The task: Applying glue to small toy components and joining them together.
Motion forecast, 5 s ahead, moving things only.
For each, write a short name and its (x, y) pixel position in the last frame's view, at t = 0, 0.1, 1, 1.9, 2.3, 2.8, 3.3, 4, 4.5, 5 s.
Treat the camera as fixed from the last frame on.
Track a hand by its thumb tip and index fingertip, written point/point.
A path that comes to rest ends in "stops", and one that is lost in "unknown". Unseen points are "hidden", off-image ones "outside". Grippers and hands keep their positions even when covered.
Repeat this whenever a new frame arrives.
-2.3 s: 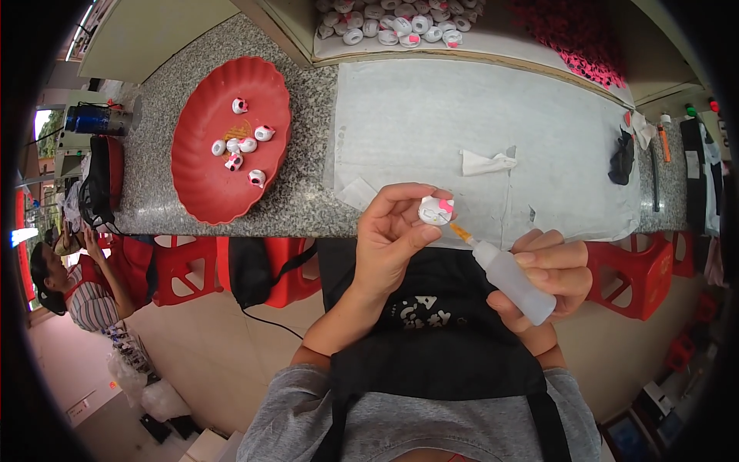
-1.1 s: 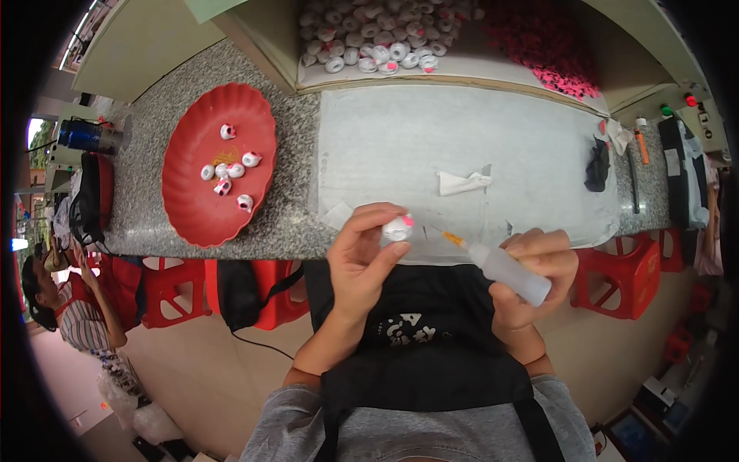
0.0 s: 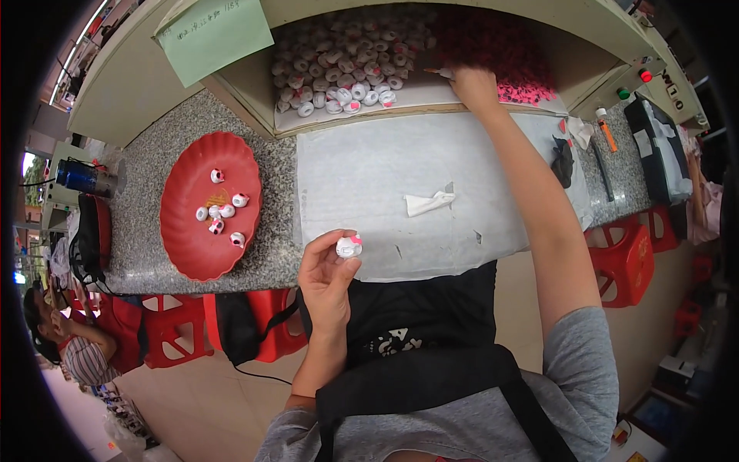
translucent glue bottle with orange nozzle: (450, 74) (455, 80) (456, 238) (435, 253) stops
white toy cat head with pink bow: (349, 246) (346, 247) (380, 246) (385, 255) (397, 266) (400, 269) (397, 260) stops
pink toy sunglasses: hidden hidden (408, 255) (389, 263) (394, 274) (396, 276) (393, 267) (393, 270) (391, 266) hidden
left hand: (359, 261)/(339, 233) (356, 263)/(336, 235) (382, 261)/(366, 232) (388, 272)/(376, 246) (391, 280)/(385, 255) (388, 280)/(386, 262) (388, 275)/(384, 249) (387, 274)/(385, 249) (383, 270)/(385, 249) (390, 274)/(390, 253)
right hand: (458, 78)/(454, 70) (464, 83)/(456, 74) (421, 256)/(429, 246) (399, 264)/(410, 254) (398, 281)/(392, 252) (400, 280)/(394, 254) (396, 272)/(389, 246) (398, 273)/(393, 249) (394, 268)/(387, 243) (402, 272)/(401, 246)

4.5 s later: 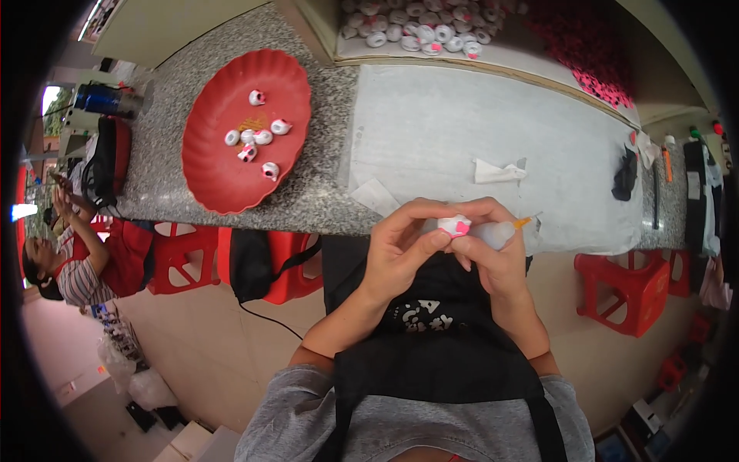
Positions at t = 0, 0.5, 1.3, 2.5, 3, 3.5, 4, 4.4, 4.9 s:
translucent glue bottle with orange nozzle: (495, 233) (500, 236) (500, 242) (554, 263) (540, 243) (561, 238) (543, 292) (538, 293) (532, 293)
white toy cat head with pink bow: (454, 226) (463, 232) (459, 239) (223, 144) stops
white toy cat head with pink bow: hidden hidden hidden hidden (495, 112) (451, 212) (462, 220) stops
left hand: (445, 238)/(454, 215) (451, 245)/(457, 220) (452, 252)/(456, 229) outside (493, 120)/(493, 97) (446, 227)/(445, 194) (459, 239)/(452, 194) stops
right hand: (455, 239)/(453, 209) (462, 244)/(467, 215) (461, 253)/(464, 227) (528, 259)/(531, 232) (540, 254)/(539, 229) (561, 248)/(573, 222) (514, 315)/(560, 284) (510, 312)/(556, 285) (504, 310)/(551, 288)

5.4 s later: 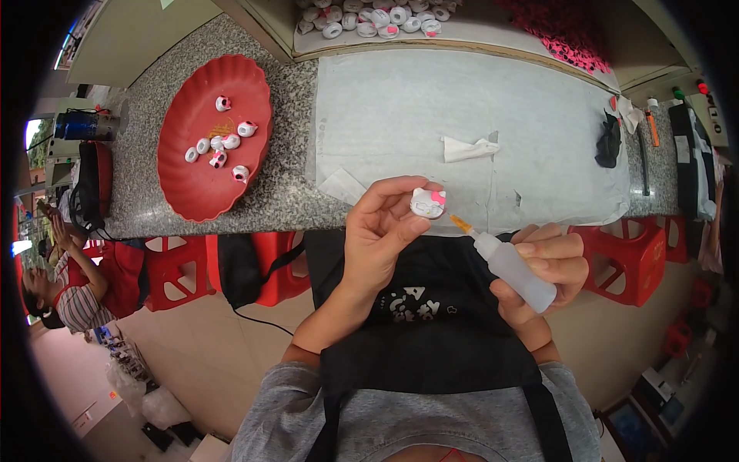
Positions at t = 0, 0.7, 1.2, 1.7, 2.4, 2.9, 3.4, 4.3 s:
translucent glue bottle with orange nozzle: (515, 271) (508, 274) (507, 265) (549, 73) (523, 21) (497, 194) (476, 208) (467, 221)
white toy cat head with pink bow: (428, 202) (433, 208) (428, 200) (352, 183) (352, 184) (388, 182) (408, 198) (421, 214)
pink toy sunglasses: hidden hidden hidden hidden hidden (443, 196) (417, 215) (422, 225)
left hand: (426, 223)/(417, 178) (434, 230)/(427, 190) (432, 221)/(426, 186) (358, 201)/(339, 168) (355, 201)/(337, 164) (392, 200)/(379, 164) (409, 216)/(402, 184) (411, 228)/(410, 199)
right hand: (485, 291)/(537, 265) (477, 294)/(529, 268) (480, 281)/(526, 260) (531, 79)/(537, 66) (518, 26)/(522, 13) (451, 194)/(460, 188) (433, 217)/(439, 209) (421, 233)/(424, 194)

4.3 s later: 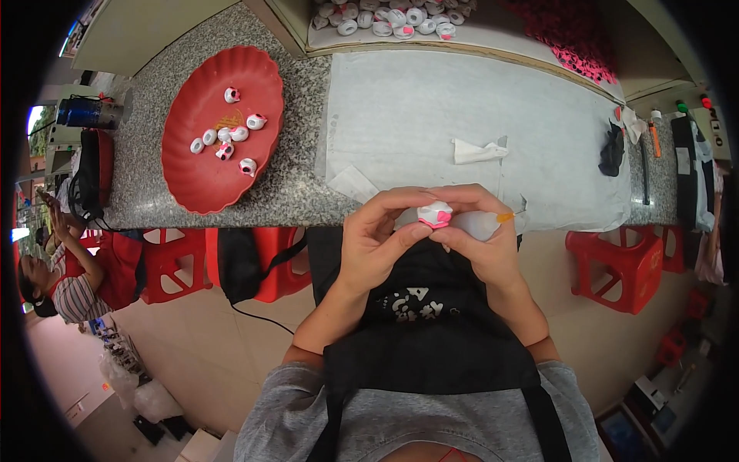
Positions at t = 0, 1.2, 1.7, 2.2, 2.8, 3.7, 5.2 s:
translucent glue bottle with orange nozzle: (478, 223) (488, 229) (490, 228) (491, 227) (490, 225) (503, 167) (471, 202)
white toy cat head with pink bow: (434, 214) (443, 220) (443, 221) (445, 223) (445, 226) (408, 190) (424, 196)
pink toy sunglasses: (434, 225) (442, 230) (443, 231) (444, 232) (443, 234) (411, 199) hidden
right hand: (433, 233)/(437, 195) (447, 236)/(444, 204) (450, 234)/(445, 203) (449, 235)/(446, 205) (446, 241)/(446, 207) (493, 163)/(493, 150) (428, 208)/(426, 182)

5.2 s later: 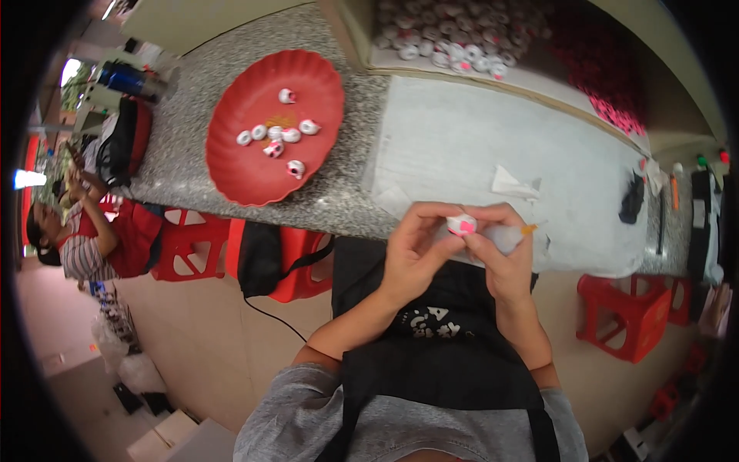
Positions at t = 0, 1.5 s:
white toy cat head with pink bow: (462, 225) (244, 161)
left hand: (460, 240)/(455, 214) (545, 26)/(552, 17)

